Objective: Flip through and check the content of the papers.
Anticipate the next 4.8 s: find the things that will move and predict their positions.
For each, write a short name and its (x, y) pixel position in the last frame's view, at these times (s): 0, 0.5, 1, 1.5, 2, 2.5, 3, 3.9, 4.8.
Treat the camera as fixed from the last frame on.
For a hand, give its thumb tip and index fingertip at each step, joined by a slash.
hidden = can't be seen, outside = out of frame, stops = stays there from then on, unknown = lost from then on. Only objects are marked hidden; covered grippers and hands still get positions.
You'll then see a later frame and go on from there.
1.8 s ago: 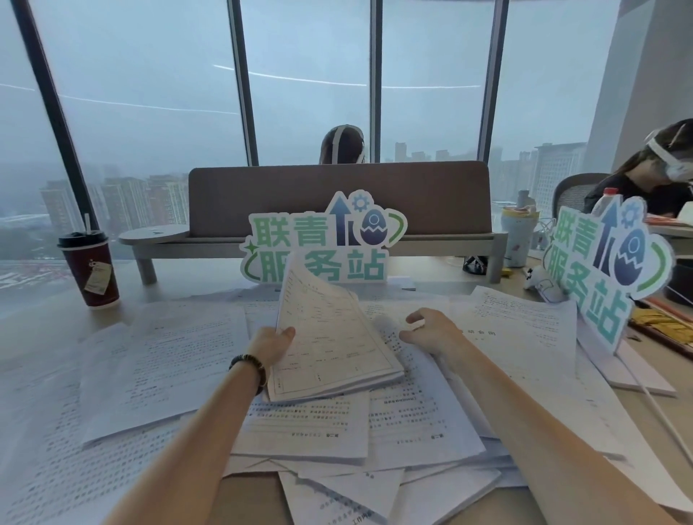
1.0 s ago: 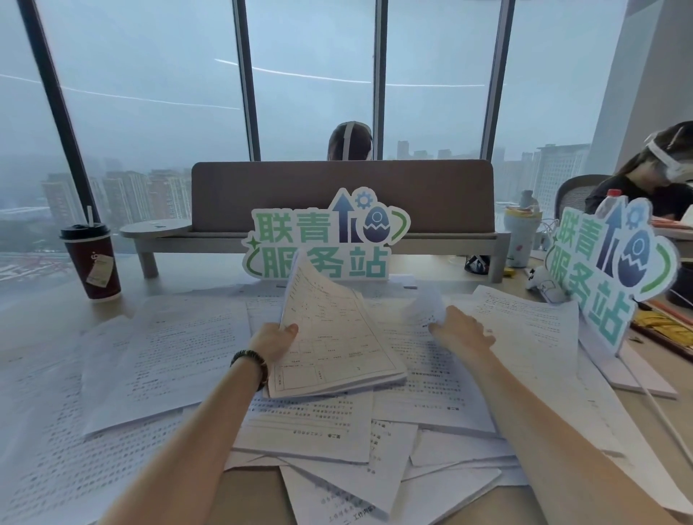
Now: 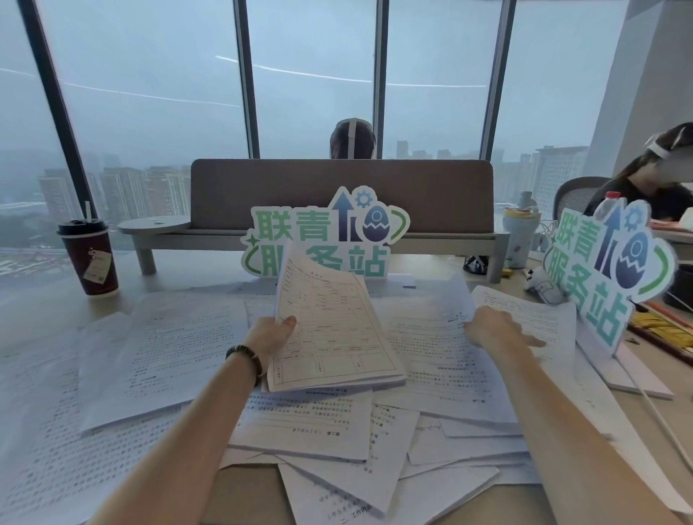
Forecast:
thick stack of printed papers: (328, 328) (332, 333) (333, 333) (334, 331) (338, 338) (338, 339) (294, 306) (358, 289) (358, 267)
printed text sheets: (435, 352) (436, 350) (439, 348) (433, 348) (438, 324) (429, 288) (383, 276) hidden hidden
left hand: (295, 317)/(294, 329) (299, 322)/(298, 334) (300, 321)/(300, 333) (302, 321)/(303, 331) (305, 325)/(306, 336) (305, 324)/(304, 335) (305, 289)/(310, 305) (320, 290)/(326, 284) (312, 274)/(329, 275)
right hand: (470, 339)/(481, 331) (472, 345)/(476, 335) (467, 332)/(474, 330) (447, 323)/(467, 317) (427, 296)/(439, 304) (416, 233)/(419, 244) (421, 245)/(415, 258) (399, 277)/(397, 267) (398, 268)/(405, 259)

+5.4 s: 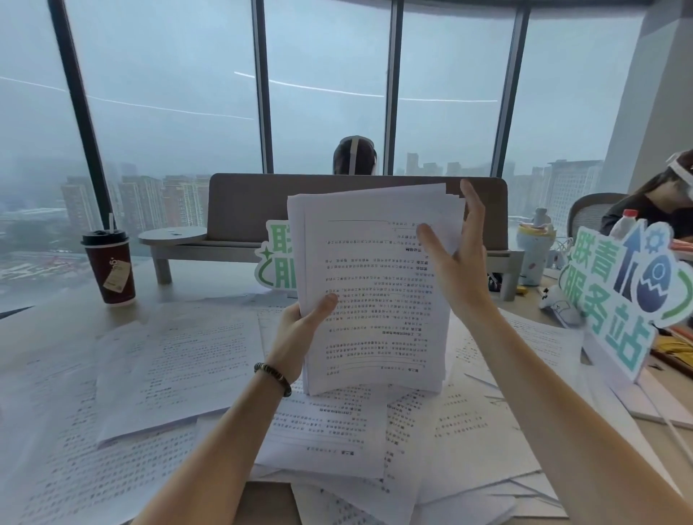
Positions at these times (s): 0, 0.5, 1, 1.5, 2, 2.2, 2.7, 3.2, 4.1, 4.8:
thick stack of printed papers: (374, 290) (375, 292) (376, 292) (366, 286) (368, 308) (357, 354) (351, 359) (353, 346) stops
densely printed sheets: (407, 438) (407, 438) (407, 438) (407, 438) (407, 438) (407, 438) (407, 438) (501, 412) (491, 401) (496, 399)
left hand: (334, 298)/(341, 296) (336, 299)/(341, 297) (339, 303)/(345, 303) (332, 295)/(338, 294) (331, 308)/(339, 316) (328, 340)/(329, 350) (328, 348)/(323, 364) (325, 339)/(327, 349) stops
right hand: (420, 225)/(459, 186) (428, 215)/(436, 186) (428, 218)/(453, 206) (396, 277)/(394, 271) (407, 297)/(397, 308) (437, 329)/(454, 349) (436, 355)/(446, 364) (436, 346)/(450, 335) (471, 357)/(463, 335) (460, 355)/(463, 328)

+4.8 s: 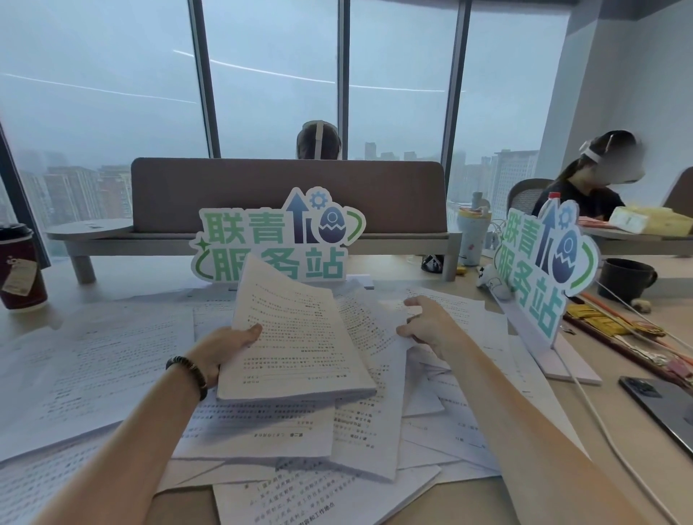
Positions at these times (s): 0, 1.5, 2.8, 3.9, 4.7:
thick stack of printed papers: (292, 338) (296, 342) (297, 344) (277, 336) (301, 325)
densely printed sheets: (377, 373) (386, 349) (401, 325) (391, 264) (326, 319)
left hand: (263, 332)/(266, 339) (267, 334)/(269, 343) (270, 336)/(274, 343) (256, 324)/(260, 335) (272, 306)/(285, 315)
right hand: (398, 335)/(402, 309) (390, 328)/(401, 326) (432, 309)/(446, 305) (428, 253)/(422, 253) (374, 315)/(374, 316)

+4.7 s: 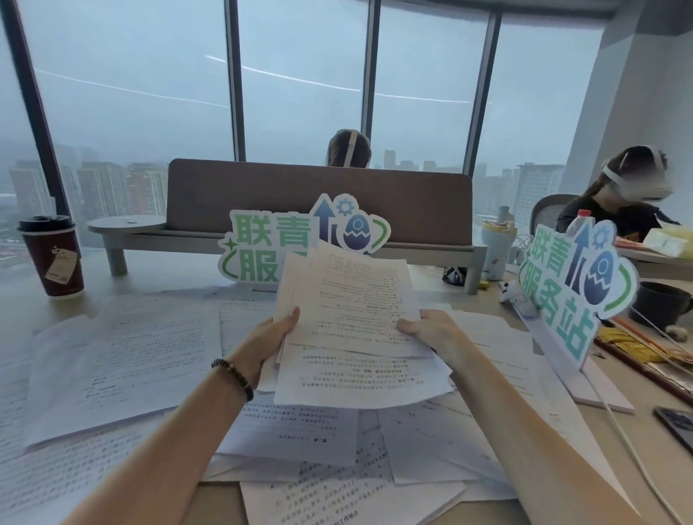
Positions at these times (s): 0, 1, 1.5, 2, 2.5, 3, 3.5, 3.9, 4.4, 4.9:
thick stack of printed papers: (325, 330) (336, 310) (345, 262) (345, 279) (344, 280) (343, 285) (339, 284) (327, 320) (316, 356) (314, 344)
sparsely printed form sheets: hidden hidden hidden (425, 355) (425, 355) (425, 355) (425, 355) (425, 355) (414, 342) (420, 332)
left hand: (299, 309)/(310, 319) (302, 312)/(311, 301) (303, 283)/(310, 274) (268, 266)/(308, 263) (305, 292)/(313, 286) (305, 293)/(312, 290) (307, 289)/(317, 292) (295, 312)/(303, 320) (289, 338)/(288, 351) (284, 332)/(286, 342)
right hand: (398, 325)/(397, 326) (386, 312)/(388, 293) (390, 282)/(390, 270) (388, 276)/(425, 237) (383, 212)/(436, 147) (388, 207)/(396, 163) (383, 278)/(390, 277) (402, 298)/(401, 315) (440, 338)/(444, 320) (417, 344)/(437, 335)

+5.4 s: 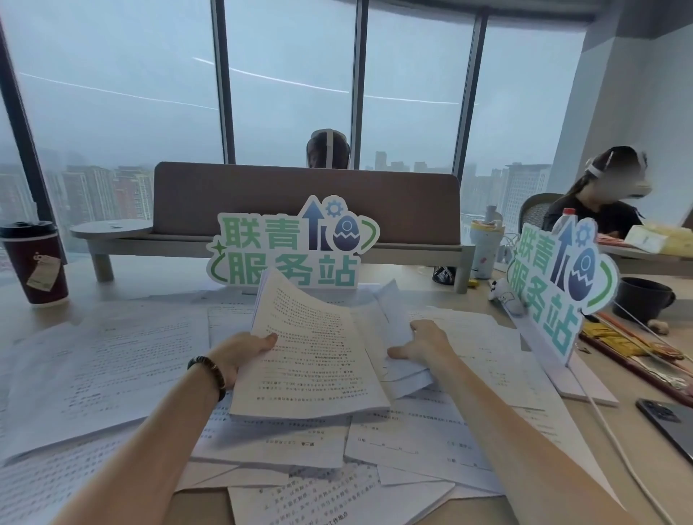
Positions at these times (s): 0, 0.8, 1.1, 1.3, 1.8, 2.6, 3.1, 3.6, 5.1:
thick stack of printed papers: (306, 355) (310, 358) (316, 363) (318, 372) (270, 363) (313, 330) (323, 319) (315, 269) (320, 288)
sparsely printed form sheets: (390, 341) (384, 314) (372, 261) (338, 271) (317, 326) (334, 309) hidden hidden hidden
left hand: (277, 340)/(281, 348) (282, 342)/(285, 350) (282, 344)/(286, 349) (284, 335)/(289, 345) (274, 309)/(290, 318) (290, 316)/(299, 314) (291, 314)/(297, 307) (274, 274)/(276, 282) (286, 296)/(287, 306)
right hand: (386, 351)/(410, 333) (393, 298)/(393, 301) (385, 239)/(382, 246) (399, 229)/(393, 233) (384, 332)/(383, 331) (390, 314)/(390, 314) (368, 319)/(365, 318) (367, 292)/(372, 284) (362, 302)/(362, 301)

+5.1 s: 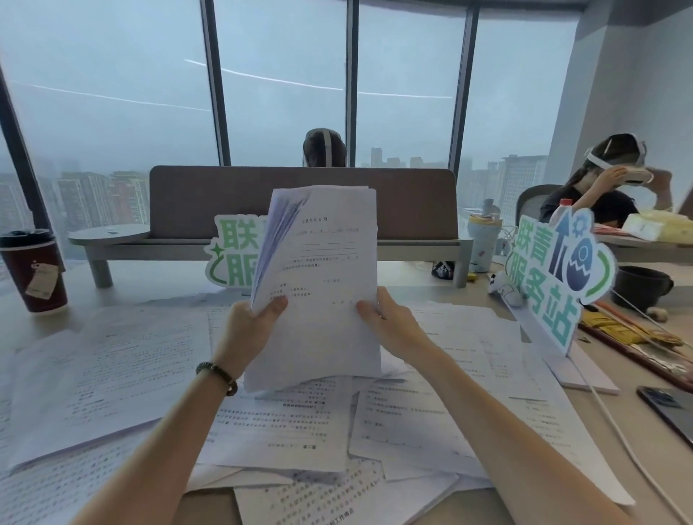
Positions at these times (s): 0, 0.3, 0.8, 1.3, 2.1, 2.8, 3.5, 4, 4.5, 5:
thick stack of printed papers: (319, 287) (307, 331) (308, 351) (309, 351) (308, 351) (309, 350) (309, 350) (309, 354) (266, 344) (314, 346)
loose sheets with handwriting: (417, 384) (417, 384) (395, 358) (373, 326) (397, 337) (401, 334) (415, 342) (407, 312) (350, 285) (339, 329)
left hand: (285, 296)/(287, 306) (274, 320)/(278, 330) (277, 340)/(275, 348) (279, 340)/(279, 348) (280, 341)/(280, 348) (281, 340)/(280, 347) (281, 340)/(280, 346) (281, 342)/(281, 347) (268, 295)/(279, 319) (287, 335)/(292, 333)
right hand: (362, 300)/(361, 299) (383, 342)/(417, 345) (382, 341)/(402, 349) (373, 346)/(389, 327) (417, 335)/(435, 330) (423, 336)/(437, 339) (418, 321)/(431, 320) (399, 264)/(397, 269) (391, 274)/(394, 277) (385, 316)/(390, 311)

